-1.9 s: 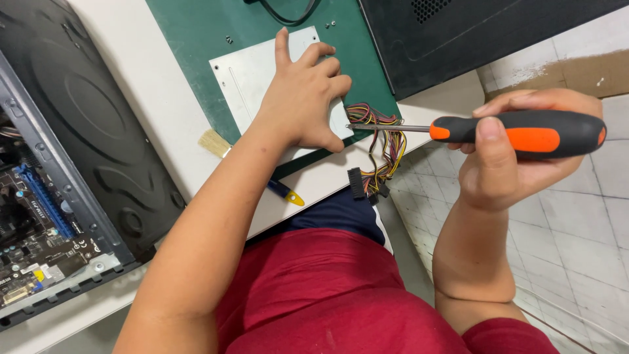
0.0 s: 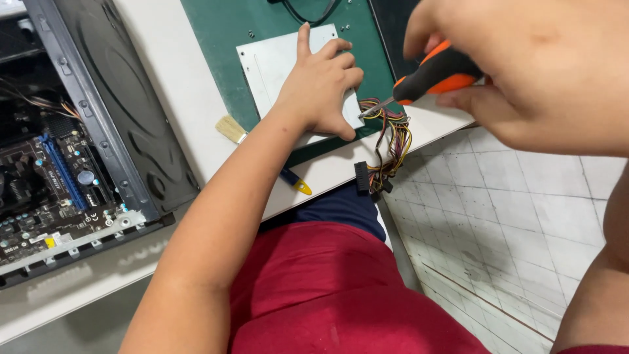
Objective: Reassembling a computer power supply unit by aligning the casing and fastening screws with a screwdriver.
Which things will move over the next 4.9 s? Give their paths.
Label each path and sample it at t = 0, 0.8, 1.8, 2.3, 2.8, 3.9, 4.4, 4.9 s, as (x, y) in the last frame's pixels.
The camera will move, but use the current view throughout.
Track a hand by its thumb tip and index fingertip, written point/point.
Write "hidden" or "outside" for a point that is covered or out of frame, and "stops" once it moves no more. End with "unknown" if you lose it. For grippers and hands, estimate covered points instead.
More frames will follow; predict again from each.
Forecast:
orange and black screwdriver: (425, 81) (420, 72) (433, 69) (449, 67) (442, 69) (434, 64) (422, 55) (424, 47)
left hand: (348, 134)/(346, 93) (348, 139)/(359, 90) (347, 136)/(357, 92) (337, 141)/(343, 75) (337, 141)/(343, 77) (398, 99)/(393, 99) (387, 92)/(385, 96) (388, 86)/(389, 89)
right hand: (425, 98)/(425, 52) (449, 81)/(445, 52) (464, 74)/(450, 35) (483, 64)/(471, 26) (471, 72)/(459, 34) (449, 50)/(484, 33) (441, 28)/(499, 15) (452, 20)/(503, 26)

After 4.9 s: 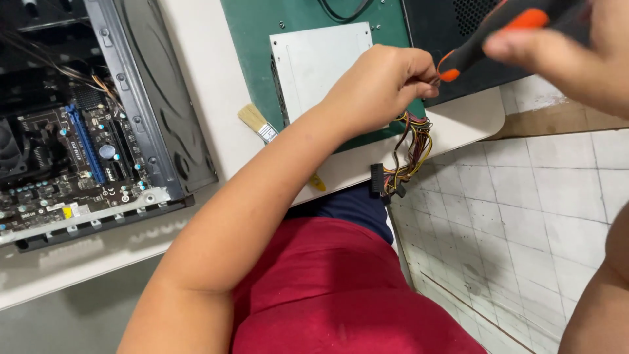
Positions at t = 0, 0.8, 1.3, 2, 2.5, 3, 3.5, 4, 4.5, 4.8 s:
orange and black screwdriver: (467, 55) (460, 76) (454, 75) (459, 79) (458, 74) (456, 80) (465, 71) (464, 72) (465, 66) (466, 65)
left hand: (425, 91)/(426, 94) (419, 97)/(425, 98) (419, 98)/(423, 107) (420, 94)/(439, 98) (413, 90)/(424, 95) (415, 93)/(430, 98) (422, 93)/(440, 94) (429, 92)/(434, 94) (437, 91)/(427, 86) (432, 90)/(435, 90)
right hand: (501, 31)/(553, 42) (489, 64)/(488, 44) (484, 64)/(502, 54) (493, 69)/(496, 37) (479, 61)/(507, 51) (476, 47)/(520, 63) (493, 67)/(502, 33) (483, 67)/(509, 41) (481, 46)/(530, 61) (479, 38)/(528, 49)

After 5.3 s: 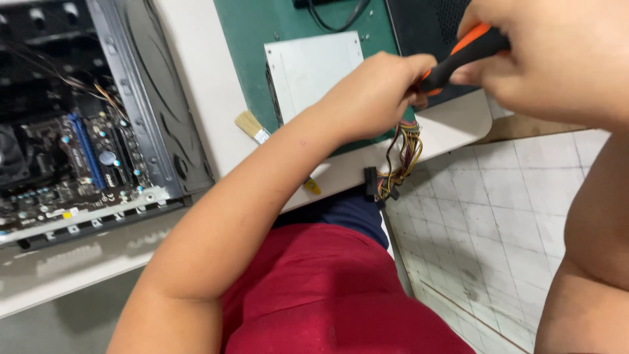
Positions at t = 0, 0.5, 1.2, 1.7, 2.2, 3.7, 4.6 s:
orange and black screwdriver: (446, 71) (405, 48) (354, 21) (358, 21) (370, 29) (370, 57) (358, 59)
left hand: (406, 98)/(424, 97) (322, 4)/outside (283, 44)/(284, 54) (278, 36)/(287, 43) (249, 22)/(253, 33) (285, 38)/(275, 33) (250, 32)/(255, 31)

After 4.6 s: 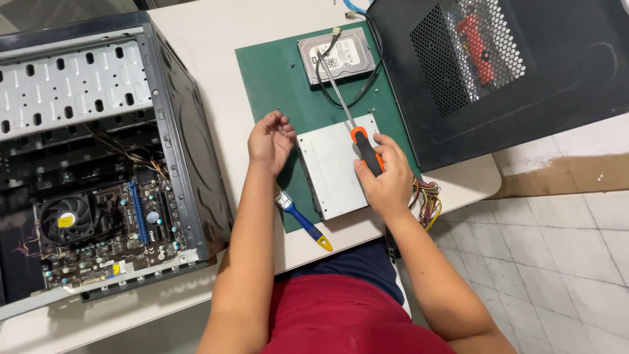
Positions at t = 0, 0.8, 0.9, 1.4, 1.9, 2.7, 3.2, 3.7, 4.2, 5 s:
orange and black screwdriver: (360, 138) (361, 137) (377, 140) (356, 205) (336, 207) (331, 275) (364, 241) (363, 239) (363, 242) (362, 234)
small silver screw: hidden hidden hidden hidden (307, 195) (282, 184) (279, 179) (278, 179) (280, 182) (275, 177)
left hand: (272, 115)/(277, 114) (262, 95)/(276, 111) (275, 106)/(289, 125) (292, 158)/(304, 183) (302, 175)/(313, 195) (278, 172)/(286, 185) (271, 164)/(284, 177) (271, 164)/(283, 176) (272, 168)/(283, 179) (267, 167)/(281, 178)
right hand: (356, 161)/(371, 157) (359, 164)/(374, 158) (369, 164)/(385, 158) (331, 194)/(327, 186) (308, 199)/(306, 192) (332, 311)/(320, 270) (380, 269)/(388, 245) (377, 264)/(385, 244) (377, 267)/(385, 247) (386, 266)/(393, 245)

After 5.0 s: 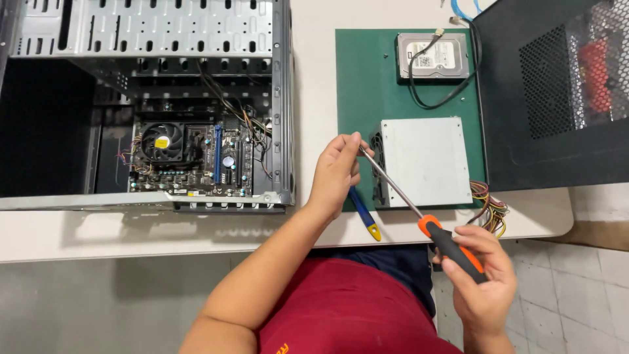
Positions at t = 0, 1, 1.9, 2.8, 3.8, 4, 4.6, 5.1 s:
orange and black screwdriver: (429, 225) (525, 227) (482, 183) (451, 190) (455, 167) (458, 175) (453, 176) (452, 173)
small silver screw: (361, 148) (407, 194) (409, 194) hidden hidden hidden hidden hidden
left hand: (357, 136)/(364, 151) (384, 170)/(389, 169) (402, 197)/(406, 194) (397, 197)/(401, 198) (408, 201)/(409, 196) (407, 197)/(413, 194) (414, 203)/(410, 192) (416, 194)/(412, 193)
right hand: (447, 262)/(459, 243) (586, 240)/(628, 227) (489, 164)/(524, 153) (469, 206)/(472, 165) (438, 167)/(481, 154) (466, 171)/(470, 154) (455, 177)/(501, 164) (460, 168)/(504, 158)

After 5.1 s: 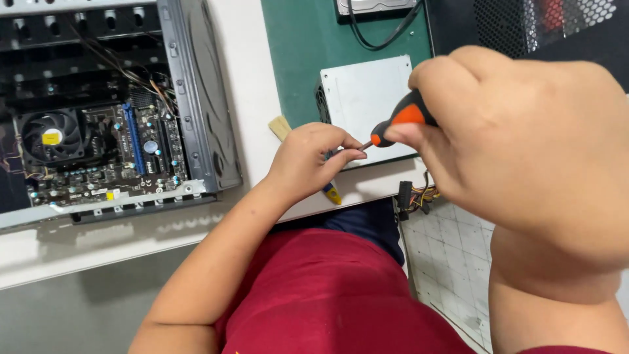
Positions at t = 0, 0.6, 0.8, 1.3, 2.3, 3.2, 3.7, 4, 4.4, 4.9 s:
orange and black screwdriver: (391, 129) (395, 133) (392, 134) (387, 121) (391, 131) (390, 128) (381, 135) (381, 132) (377, 136) (381, 142)
left hand: (362, 155)/(359, 154) (365, 154)/(362, 154) (356, 151)/(366, 150) (361, 149)/(362, 149) (370, 151)/(367, 151) (369, 147)/(364, 152) (361, 147)/(354, 155) (360, 146)/(342, 157) (344, 154)/(351, 159) (353, 155)/(358, 159)
right hand: (399, 122)/(447, 102) (400, 113)/(454, 111) (413, 150)/(384, 96) (435, 139)/(394, 90) (391, 112)/(439, 99) (387, 107)/(446, 105) (423, 143)/(396, 115) (406, 126)/(426, 111) (394, 155)/(380, 93) (424, 145)/(391, 117)

